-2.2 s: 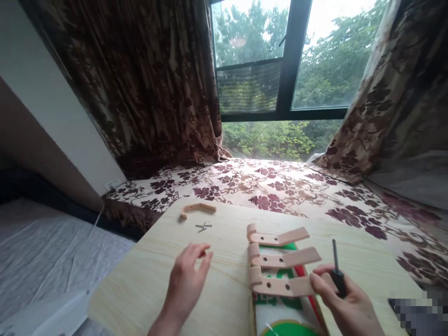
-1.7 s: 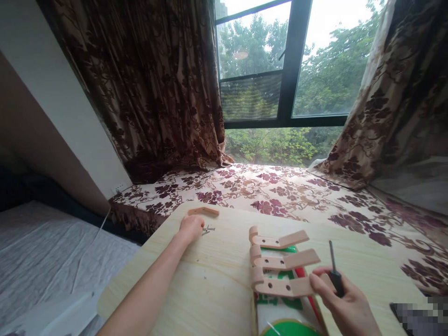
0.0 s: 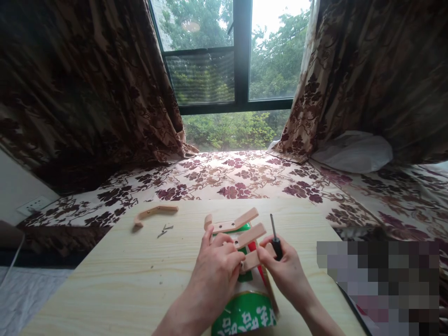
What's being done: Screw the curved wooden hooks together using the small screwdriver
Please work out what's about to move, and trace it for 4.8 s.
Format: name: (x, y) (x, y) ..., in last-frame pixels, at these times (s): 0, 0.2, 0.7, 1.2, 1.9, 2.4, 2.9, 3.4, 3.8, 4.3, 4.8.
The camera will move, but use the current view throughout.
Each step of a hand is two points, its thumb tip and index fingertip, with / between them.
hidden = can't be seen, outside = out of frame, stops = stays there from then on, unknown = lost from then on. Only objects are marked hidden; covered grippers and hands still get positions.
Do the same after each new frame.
small black-handled screwdriver: (276, 242) (276, 241) (275, 241) (295, 257) (259, 254) hidden hidden hidden (246, 247) (244, 246) (242, 248)
left hand: (241, 256)/(246, 268) (243, 257)/(245, 271) (244, 254)/(244, 271) (244, 256)/(245, 270) (245, 257)/(246, 269) (244, 257)/(247, 267) (242, 253)/(249, 261) (241, 252)/(250, 259) (239, 253)/(244, 267) (240, 254)/(245, 263) (243, 253)/(253, 251)
right hand: (258, 247)/(262, 250) (258, 247)/(262, 250) (257, 246)/(262, 251) (294, 262)/(286, 256) (265, 258)/(263, 268) unknown

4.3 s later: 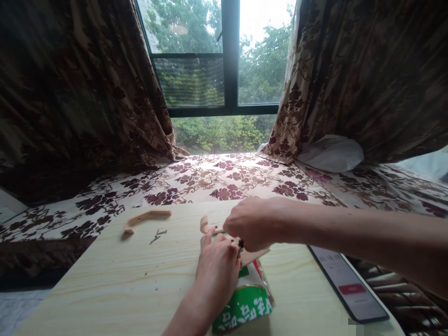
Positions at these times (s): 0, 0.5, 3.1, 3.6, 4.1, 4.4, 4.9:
curved wooden hook: (246, 257) (244, 259) hidden (261, 314) (246, 289) (231, 264) (232, 263)
left hand: (236, 252)/(241, 261) (239, 251)/(248, 249) unknown

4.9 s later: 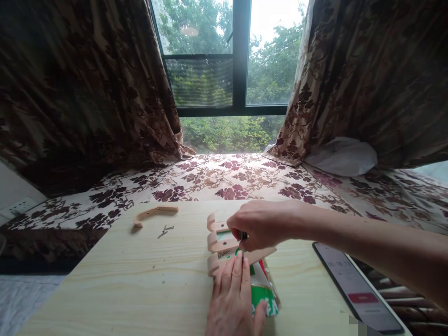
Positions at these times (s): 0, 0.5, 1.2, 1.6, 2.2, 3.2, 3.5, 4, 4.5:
small black-handled screwdriver: (244, 237) (245, 236) (245, 238) (245, 241) (243, 235) (238, 216) (240, 218) stops
curved wooden hook: (238, 260) (238, 259) (238, 259) (238, 260) (238, 260) (233, 243) stops
left hand: (261, 294)/(247, 261) (254, 284)/(247, 260) (252, 287)/(248, 260) (253, 286)/(248, 259) (253, 286)/(248, 258) (253, 265)/(243, 244) stops
right hand: (247, 245)/(242, 242) (250, 240)/(241, 245) (248, 237)/(250, 236) (251, 237)/(252, 240) (249, 235)/(244, 236) (232, 215)/(242, 217) (237, 215)/(239, 216) (238, 209)/(246, 214) (236, 211)/(245, 214)

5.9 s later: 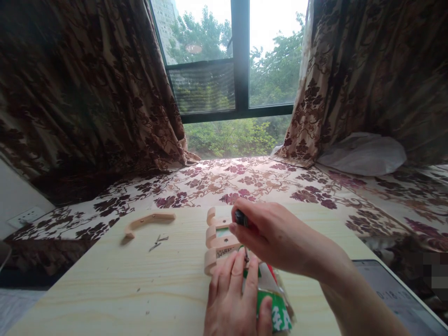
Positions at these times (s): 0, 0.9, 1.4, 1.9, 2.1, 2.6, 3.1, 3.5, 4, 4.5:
curved wooden hook: (239, 258) (239, 262) (244, 262) (250, 263) (251, 262) stops
left hand: (264, 296)/(255, 263) (247, 316)/(253, 283) unknown

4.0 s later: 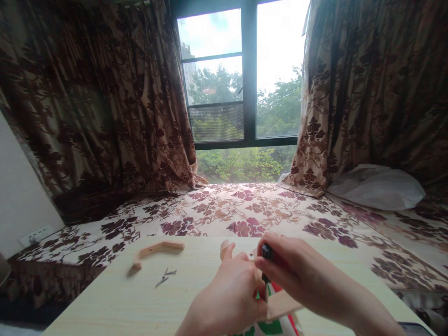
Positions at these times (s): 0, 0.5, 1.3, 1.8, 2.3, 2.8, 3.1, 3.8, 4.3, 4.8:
left hand: (265, 309)/(265, 313) (266, 312)/(263, 316) (263, 305)/(267, 308) (266, 310)/(265, 314) (269, 307)/(269, 311) (269, 309)/(266, 313) (266, 304)/(262, 310) (271, 301)/(264, 309) stops

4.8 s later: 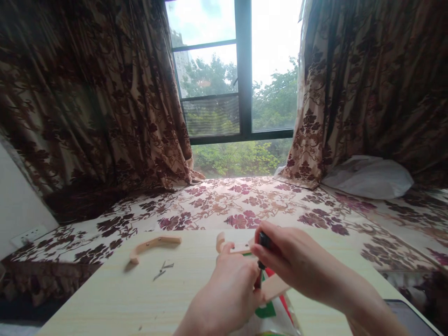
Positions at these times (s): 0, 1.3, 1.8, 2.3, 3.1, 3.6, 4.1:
left hand: (264, 288)/(257, 298) (252, 284)/(250, 300) (252, 288)/(253, 300) (259, 288)/(261, 292) (260, 287)/(258, 299) (266, 288)/(260, 296) (267, 288)/(261, 293)

